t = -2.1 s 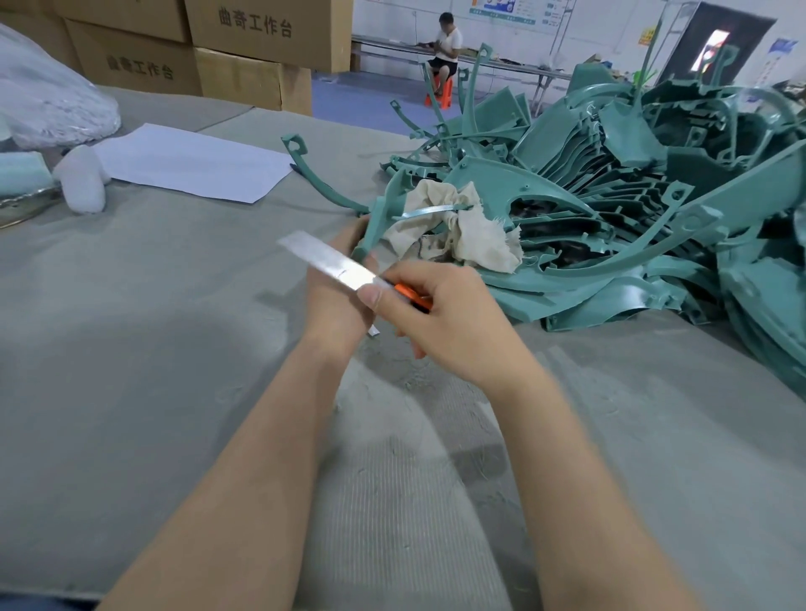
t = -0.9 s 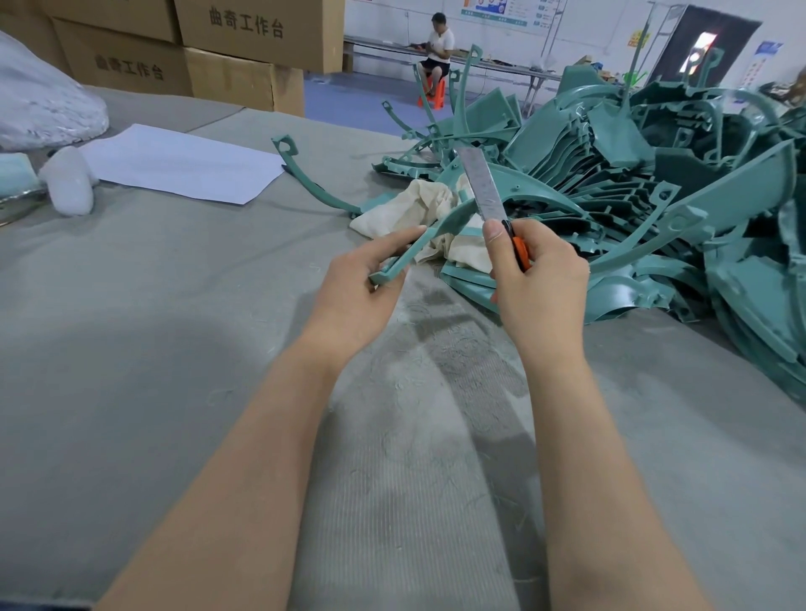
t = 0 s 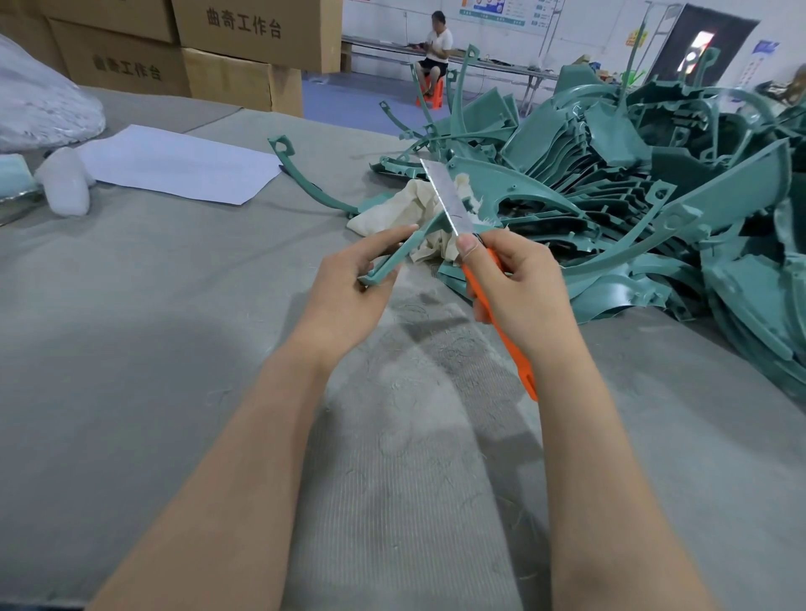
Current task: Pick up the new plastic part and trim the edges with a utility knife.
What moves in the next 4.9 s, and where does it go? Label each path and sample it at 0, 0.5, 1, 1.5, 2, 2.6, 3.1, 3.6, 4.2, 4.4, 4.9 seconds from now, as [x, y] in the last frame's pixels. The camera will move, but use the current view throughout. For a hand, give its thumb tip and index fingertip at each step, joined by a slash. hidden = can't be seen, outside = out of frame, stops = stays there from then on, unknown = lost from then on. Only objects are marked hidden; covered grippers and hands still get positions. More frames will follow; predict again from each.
teal plastic part with curved arm: [408, 248] [396, 251] [414, 233] [406, 249] [411, 259] [400, 250] stops
orange utility knife: [485, 280] [467, 293] [445, 307] [479, 251] [480, 253] [486, 292] [463, 305] [454, 299] [467, 308] [468, 308] [467, 293]
left hand: [395, 259]/[422, 225] [390, 256]/[415, 224] [380, 264]/[398, 247] [389, 263]/[412, 232] [387, 278]/[417, 238] [373, 272]/[400, 230] [374, 269]/[400, 230] [376, 271]/[403, 242] [375, 272]/[399, 233] stops
right hand: [464, 231]/[463, 270] [445, 250]/[446, 288] [416, 264]/[414, 298] [432, 237]/[434, 227] [442, 247]/[450, 258] [481, 212]/[465, 274] [436, 238]/[443, 304] [432, 230]/[433, 293] [437, 242]/[445, 309] [434, 247]/[443, 316] [445, 227]/[452, 293]

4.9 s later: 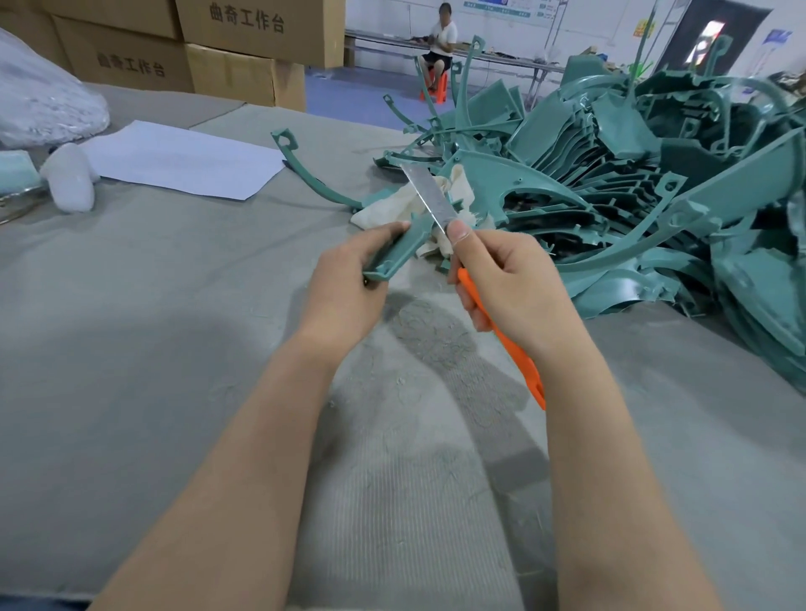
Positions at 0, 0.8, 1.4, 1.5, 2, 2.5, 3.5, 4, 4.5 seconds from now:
teal plastic part with curved arm: [403, 248] [407, 253] [408, 255] [407, 254] [408, 257] [409, 257] [312, 178] [459, 223] [299, 203]
orange utility knife: [472, 287] [477, 297] [481, 304] [480, 302] [482, 307] [480, 307] [493, 342] [478, 355] [487, 337]
left hand: [376, 266]/[405, 226] [377, 272]/[406, 227] [372, 270]/[405, 230] [372, 271]/[406, 227] [373, 273]/[406, 233] [378, 269]/[412, 228] [306, 191]/[297, 170] [395, 219]/[431, 212] [272, 205]/[281, 194]
right hand: [451, 221]/[457, 287] [448, 235]/[458, 303] [445, 250]/[463, 315] [448, 245]/[464, 311] [445, 255]/[464, 318] [443, 253]/[462, 319] [445, 320]/[464, 312] [430, 329]/[424, 320] [454, 326]/[459, 325]

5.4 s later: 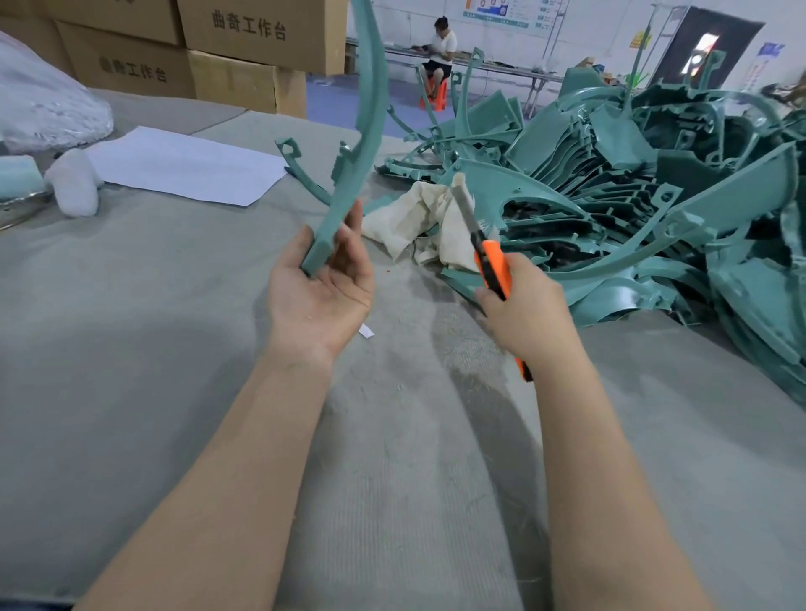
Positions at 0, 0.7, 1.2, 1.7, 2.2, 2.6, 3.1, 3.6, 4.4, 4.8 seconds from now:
teal plastic part with curved arm: [349, 183] [401, 227] [405, 233] [460, 229] [430, 227] [397, 216] [412, 235] [411, 236] [398, 241] [407, 233]
orange utility knife: [494, 267] [493, 253] [500, 258] [559, 241] [543, 244] [495, 244] [505, 239] [513, 239] [452, 261] [478, 252]
left hand: [326, 225]/[363, 212] [383, 222]/[385, 212] [395, 238]/[402, 221] [269, 257]/[287, 262] [390, 255]/[395, 253] [369, 246]/[377, 243] [383, 255]/[405, 257] [384, 259]/[411, 263] stops
right hand: [477, 294]/[483, 279] [491, 232]/[481, 239] [453, 240]/[480, 265] [491, 241]/[544, 264] [517, 210]/[512, 245] [486, 228]/[481, 240] [500, 217]/[497, 259] [512, 211]/[503, 259] [443, 245]/[447, 280] [469, 230]/[467, 268]

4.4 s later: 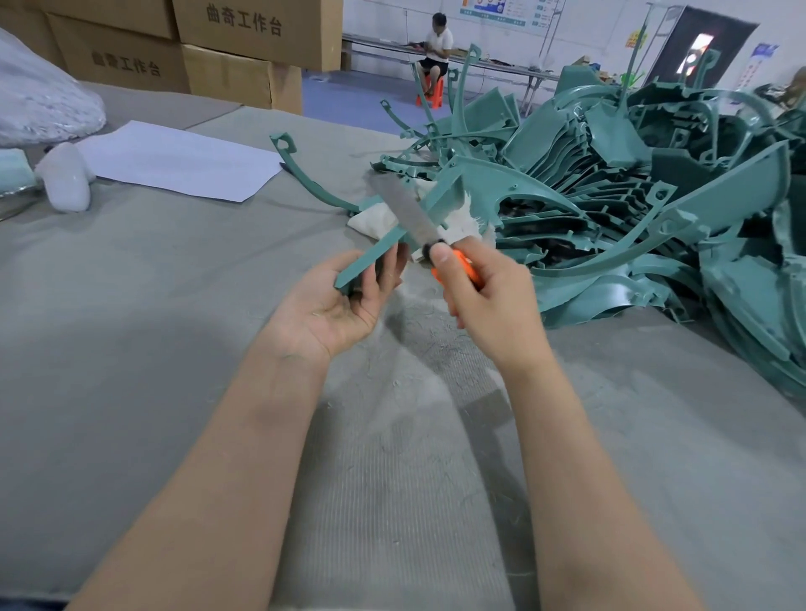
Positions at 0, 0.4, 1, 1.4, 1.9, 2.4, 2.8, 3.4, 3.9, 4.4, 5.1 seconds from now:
teal plastic part with curved arm: [393, 237] [403, 229] [401, 233] [411, 235] [413, 234] [412, 238] [427, 217] [409, 236] [430, 210] [433, 201] [433, 191]
orange utility knife: [447, 257] [471, 248] [459, 250] [470, 247] [472, 244] [460, 253] [407, 283] [449, 251] [444, 258] [439, 259] [449, 257]
left hand: [380, 253]/[407, 263] [379, 255]/[403, 261] [373, 260]/[402, 273] [382, 261]/[414, 281] [385, 263]/[420, 284] [389, 267]/[422, 288] [378, 269]/[378, 264] [384, 282]/[409, 276] [380, 276]/[409, 282] [390, 273]/[403, 267] [412, 269]/[426, 283]
right hand: [439, 241]/[442, 276] [464, 226]/[462, 264] [454, 232]/[450, 268] [468, 225]/[463, 264] [467, 224]/[462, 265] [453, 231]/[451, 266] [393, 270]/[410, 296] [442, 234]/[443, 271] [435, 239]/[435, 270] [428, 241]/[430, 275] [434, 236]/[451, 280]

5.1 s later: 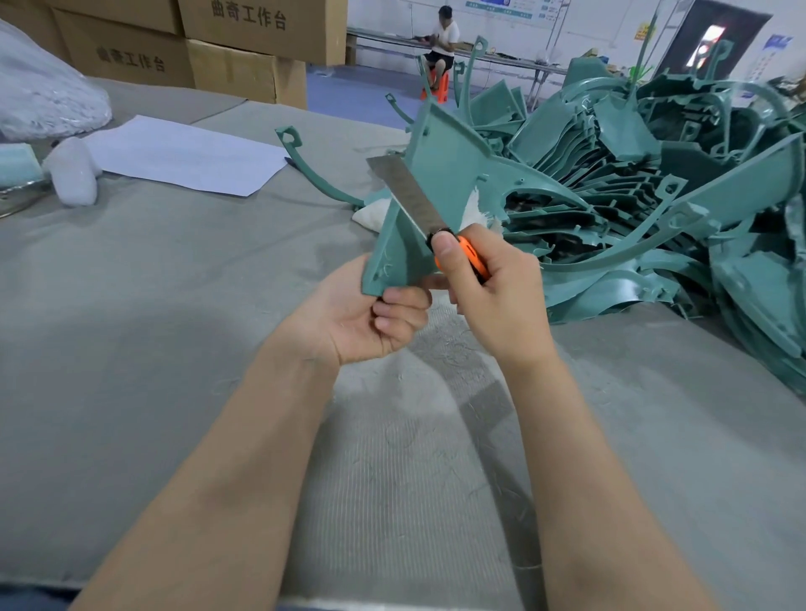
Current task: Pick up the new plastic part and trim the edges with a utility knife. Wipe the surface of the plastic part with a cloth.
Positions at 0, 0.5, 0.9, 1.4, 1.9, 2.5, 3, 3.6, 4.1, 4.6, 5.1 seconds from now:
teal plastic part with curved arm: [440, 183] [419, 220] [430, 209] [433, 208] [427, 214] [387, 202] [401, 200] [534, 197] [563, 225] [562, 234] [497, 213]
orange utility knife: [456, 249] [470, 249] [454, 260] [454, 262] [439, 283] [483, 259] [488, 357] stops
left hand: [418, 262]/[432, 276] [419, 288]/[429, 298] [436, 292]/[433, 306] [441, 298]/[434, 308] [430, 290]/[420, 305] [391, 274]/[395, 279] [340, 204]/[353, 244] [345, 228]/[354, 246] [450, 230]/[495, 240] [385, 204]/[398, 208] [518, 272]/[493, 237]
right hand: [441, 229]/[457, 273] [465, 221]/[471, 274] [436, 241]/[461, 285] [434, 245]/[457, 292] [416, 270]/[442, 309] [471, 215]/[458, 269] [474, 249]/[475, 271] [561, 233]/[542, 241] [480, 251]/[468, 245] [476, 260]/[456, 260] [483, 264]/[449, 272]

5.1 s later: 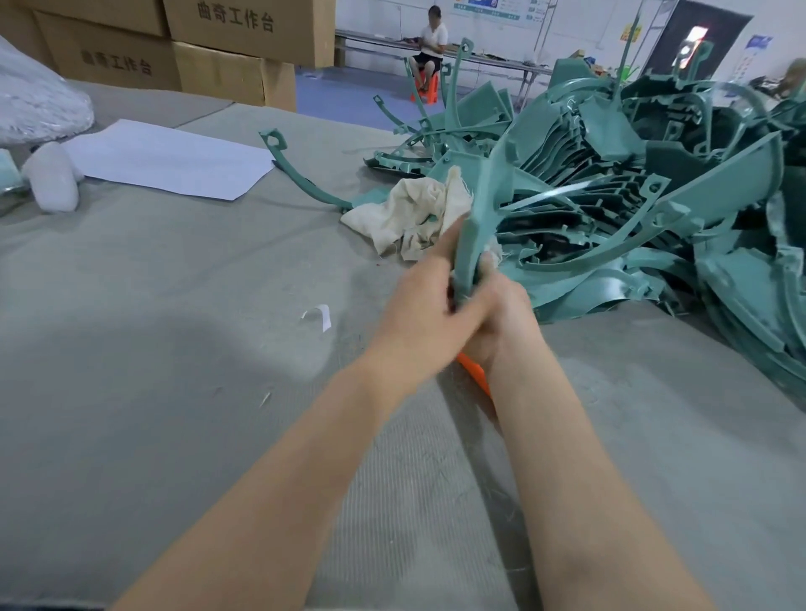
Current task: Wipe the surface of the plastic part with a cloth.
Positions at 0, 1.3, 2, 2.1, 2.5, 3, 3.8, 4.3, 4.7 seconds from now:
teal plastic part with curved arm: [484, 214] [475, 220] [503, 215] [507, 203] [459, 212] [489, 233] [449, 275] [453, 280] [354, 166]
left hand: [503, 273]/[479, 239] [451, 236]/[453, 227] [385, 264]/[388, 239] [406, 238]/[404, 259] [417, 197]/[461, 214] [279, 219]/[295, 245] [397, 270]/[403, 270] [394, 267]/[400, 258] [331, 215]/[331, 203]
right hand: [471, 265]/[436, 274] [502, 240]/[496, 251] [502, 245]/[496, 253] [491, 249]/[478, 254] [470, 241]/[454, 262] [547, 233]/[521, 259] [534, 227]/[516, 230] [608, 249]/[576, 259] [431, 231]/[425, 216]

